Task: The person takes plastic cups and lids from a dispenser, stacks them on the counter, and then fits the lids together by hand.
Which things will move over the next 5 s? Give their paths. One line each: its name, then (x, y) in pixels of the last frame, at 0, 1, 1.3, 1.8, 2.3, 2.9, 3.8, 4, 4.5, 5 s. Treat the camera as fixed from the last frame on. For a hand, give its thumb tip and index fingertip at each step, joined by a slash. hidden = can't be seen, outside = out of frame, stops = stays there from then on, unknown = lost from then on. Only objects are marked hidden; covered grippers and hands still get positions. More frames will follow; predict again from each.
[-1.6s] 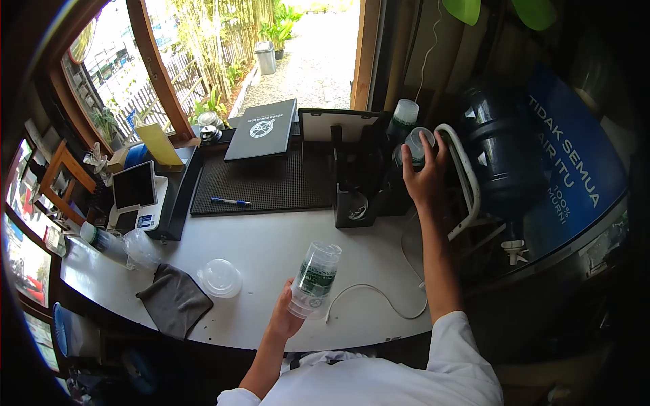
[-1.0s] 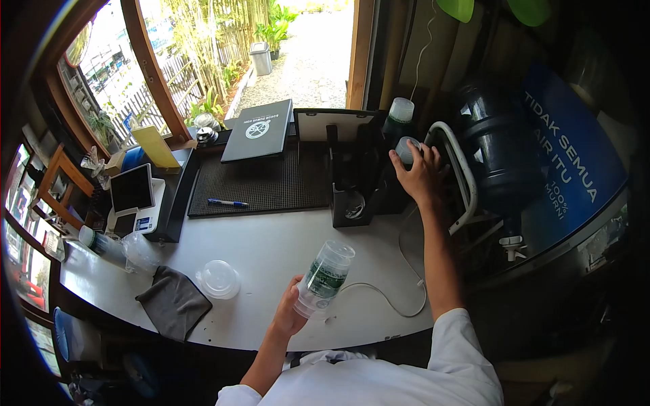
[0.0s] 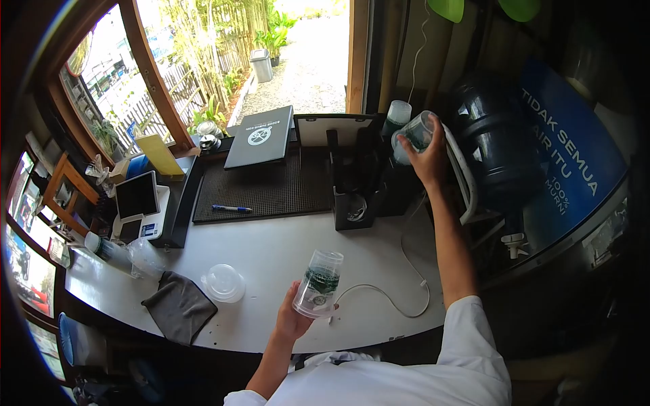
tall stack of clear plastic cups: (110, 253) (110, 253) (110, 253) (110, 253) (110, 253) (110, 253) (106, 289) (111, 313) (169, 335) (284, 291)
clear plastic cup with green print: (319, 285) (308, 289) (303, 284) (383, 184) (406, 147) (406, 152) stops
clear plastic cup with green print: (414, 136) (408, 150) (408, 150) (408, 150) hidden hidden hidden hidden hidden hidden
clear plastic cup with green print: hidden (410, 88) (397, 112) stops
left hand: (293, 283)/(316, 277) (296, 300)/(306, 285) (292, 300)/(300, 282) (341, 298)/(323, 260) (323, 326)/(322, 310) (151, 307)/(152, 304) (112, 287)/(108, 288) (121, 317)/(118, 312) (199, 367)/(163, 309) (311, 309)/(281, 282)
right hand: (400, 139)/(431, 116) (406, 83)/(427, 66) (388, 111)/(404, 95) (388, 194)/(403, 144) (397, 147)/(404, 124) (356, 258)/(362, 234) (130, 301)/(140, 280) (122, 309)/(133, 294) (236, 315)/(225, 321) (324, 294)/(321, 283)

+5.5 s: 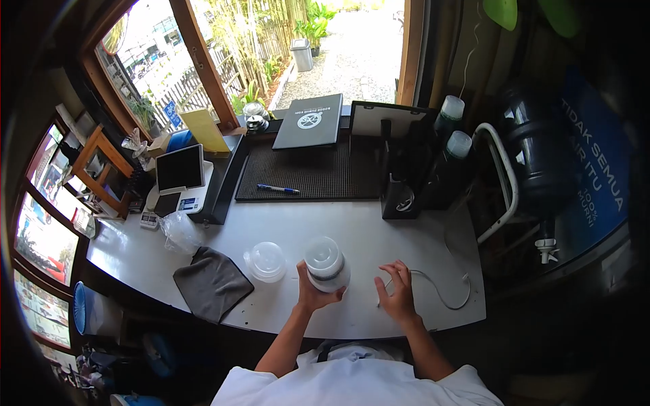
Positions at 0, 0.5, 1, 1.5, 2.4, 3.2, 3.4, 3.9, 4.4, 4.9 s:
tall stack of clear plastic cups: (326, 264) (321, 272) (338, 271) (352, 276) (358, 278) (333, 270) (328, 270) (329, 270) (352, 250) (352, 253)
clear plastic cup with green print: hidden hidden hidden (507, 147) (491, 151) hidden hidden hidden hidden hidden
clear plastic cup with green print: hidden hidden hidden hidden hidden (474, 109) (471, 117) (459, 142) (461, 142) hidden
left hand: (344, 289)/(312, 259) (346, 298)/(312, 256) (351, 290)/(315, 256) (351, 288)/(311, 268) (365, 286)/(321, 265) (353, 291)/(315, 257) (353, 293)/(314, 257) (354, 293)/(316, 257) (361, 277)/(324, 240) (355, 267)/(319, 248)
right hand: (373, 284)/(380, 269) (315, 291)/(335, 253) (326, 292)/(343, 254) (479, 156)/(519, 142) (422, 218)/(436, 174) (456, 108)/(500, 95) (456, 117)/(491, 101) (450, 138)/(470, 128) (345, 271)/(346, 216) (472, 123)/(490, 108)

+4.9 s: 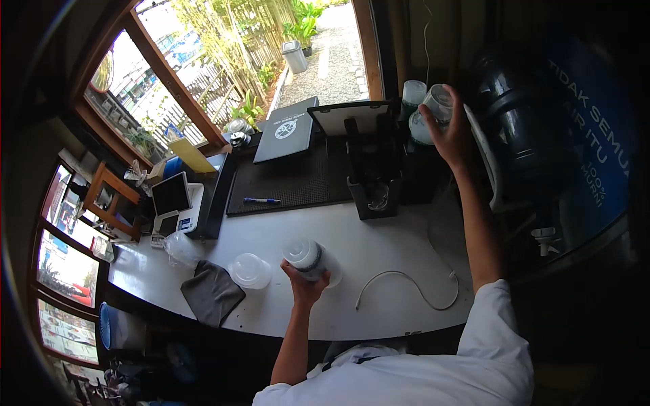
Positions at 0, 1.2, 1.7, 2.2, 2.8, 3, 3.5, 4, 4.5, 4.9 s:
tall stack of clear plastic cups: (309, 261) (290, 269) (262, 260) (243, 268) (243, 268) (243, 268) (285, 254) (285, 253) (301, 253) (285, 262)
clear plastic cup with green print: (431, 114) (368, 149) hidden hidden hidden hidden hidden hidden hidden hidden
clear plastic cup with green print: hidden (295, 180) (422, 124) hidden hidden hidden hidden hidden hidden hidden
clear plastic cup with green print: hidden hidden hidden (309, 176) (385, 132) (385, 132) (385, 132) (385, 132) hidden hidden
clear plastic cup with green print: hidden hidden hidden hidden (289, 228) (292, 215) (410, 75) (382, 101) stops
clear plastic cup with green print: hidden hidden hidden hidden hidden hidden hidden (269, 230) (415, 122) (346, 135)
left hand: (327, 272)/(290, 256) (328, 280)/(291, 248) (316, 271)/(291, 238) (321, 277)/(282, 223) (300, 254)/(261, 212) (311, 252)/(267, 199) (313, 267)/(279, 222) (319, 270)/(266, 207) (317, 271)/(283, 226) (313, 270)/(259, 216)
right hand: (421, 109)/(444, 86) (292, 188)/(303, 132) (414, 115)/(435, 89) (304, 195)/(320, 128) (351, 153)/(375, 104) (280, 248)/(268, 181) (396, 68)/(414, 47) (287, 250)/(266, 204) (407, 106)/(420, 84) (286, 260)/(270, 200)

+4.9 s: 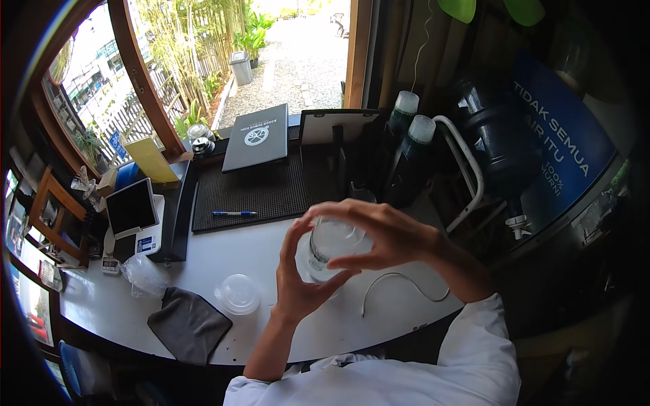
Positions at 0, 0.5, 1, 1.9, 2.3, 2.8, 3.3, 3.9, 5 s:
clear plastic cup with green print: (335, 243) (422, 127) (416, 134) hidden hidden hidden hidden hidden hidden
clear plastic cup with green print: hidden hidden (351, 186) (416, 132) hidden hidden hidden hidden hidden
clear plastic cup with green print: hidden hidden hidden (360, 174) (419, 131) (417, 130) hidden hidden hidden
clear plastic cup with green print: hidden hidden hidden hidden hidden (372, 166) (419, 127) (420, 129) hidden
clear plastic cup with green print: hidden hidden hidden hidden hidden hidden hidden (419, 72) (402, 102)
left hand: (352, 278)/(295, 222) (341, 281)/(298, 233) (353, 280)/(300, 224) (346, 286)/(295, 233) (341, 282)/(300, 237) (348, 291)/(297, 238) (341, 280)/(298, 235) (341, 283)/(301, 244) (340, 285)/(301, 246)
right hand: (339, 269)/(321, 201) (413, 117)/(431, 94) (355, 202)/(351, 140) (365, 185)/(373, 126) (411, 119)/(432, 94) (368, 179)/(377, 123) (393, 136)/(415, 101) (416, 65)/(433, 47) (399, 133)/(412, 88)

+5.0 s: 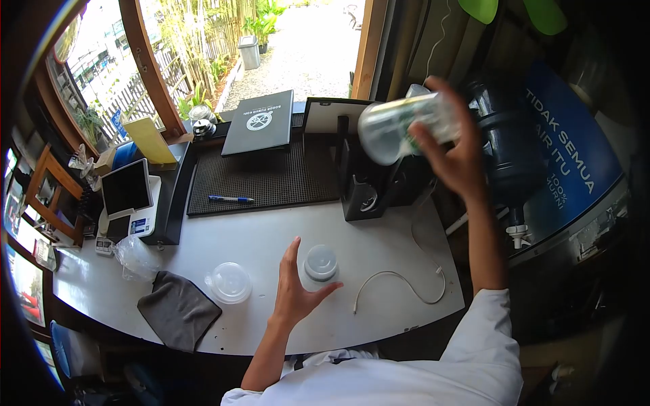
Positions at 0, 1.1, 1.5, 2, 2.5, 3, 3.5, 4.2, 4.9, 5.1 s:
clear plastic cup with green print: (408, 127) (431, 123) (431, 123) (431, 123) (431, 123) hidden hidden hidden hidden hidden
clear plastic cup with green print: hidden (450, 83) (416, 100) (416, 100) hidden hidden hidden hidden hidden hidden
clear plastic cup with green print: hidden hidden (327, 246) (427, 68) (414, 101) (414, 101) (414, 101) hidden hidden hidden
clear plastic cup with green print: hidden hidden hidden hidden (330, 246) (438, 106) (425, 128) hidden hidden hidden
clear plastic cup with green print: hidden hidden hidden hidden hidden hidden (331, 235) (385, 150) (415, 100) (415, 100)
clear plastic cup with green print: hidden hidden hidden hidden hidden hidden hidden (322, 257) (430, 121) (431, 122)
left hand: (334, 281)/(296, 238) (334, 283)/(301, 245) (344, 273)/(298, 226) (340, 278)/(302, 238) (353, 272)/(294, 219) (340, 278)/(303, 243) (356, 276)/(303, 226) (343, 273)/(297, 231) (341, 279)/(305, 241) (350, 276)/(306, 232)
right hand: (410, 129)/(427, 83) (441, 78)/(456, 56) (351, 244)/(350, 169) (420, 62)/(438, 48) (330, 282)/(308, 228) (431, 97)/(444, 72) (338, 263)/(325, 213) (385, 112)/(399, 74) (426, 111)/(442, 89) (350, 253)/(350, 187)

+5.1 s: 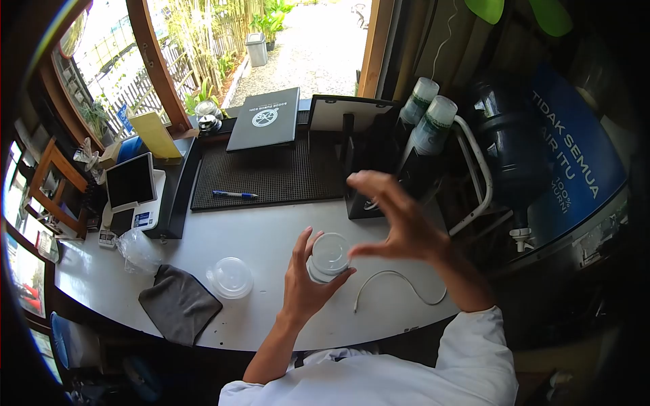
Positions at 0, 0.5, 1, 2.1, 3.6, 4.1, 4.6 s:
tall stack of clear plastic cups: (325, 264) (324, 269) (330, 266) (325, 269) (325, 269) (325, 267) (345, 266)
clear plastic cup with green print: (330, 253) (435, 66) (422, 96) hidden hidden hidden hidden
clear plastic cup with green print: hidden hidden hidden (415, 106) (435, 120) stops
clear plastic cup with green print: hidden hidden hidden hidden (435, 62) (418, 94) (418, 94)
left hand: (351, 274)/(308, 228) (339, 282)/(310, 247) (350, 276)/(317, 233) (339, 283)/(311, 250) (340, 280)/(310, 244) (339, 278)/(312, 251) (357, 291)/(328, 243)
right hand: (351, 251)/(352, 184) (441, 51)/(446, 47) (340, 283)/(320, 237) (428, 100)/(441, 69) (449, 59)/(457, 39) (362, 158)/(371, 113) (370, 250)/(368, 195)

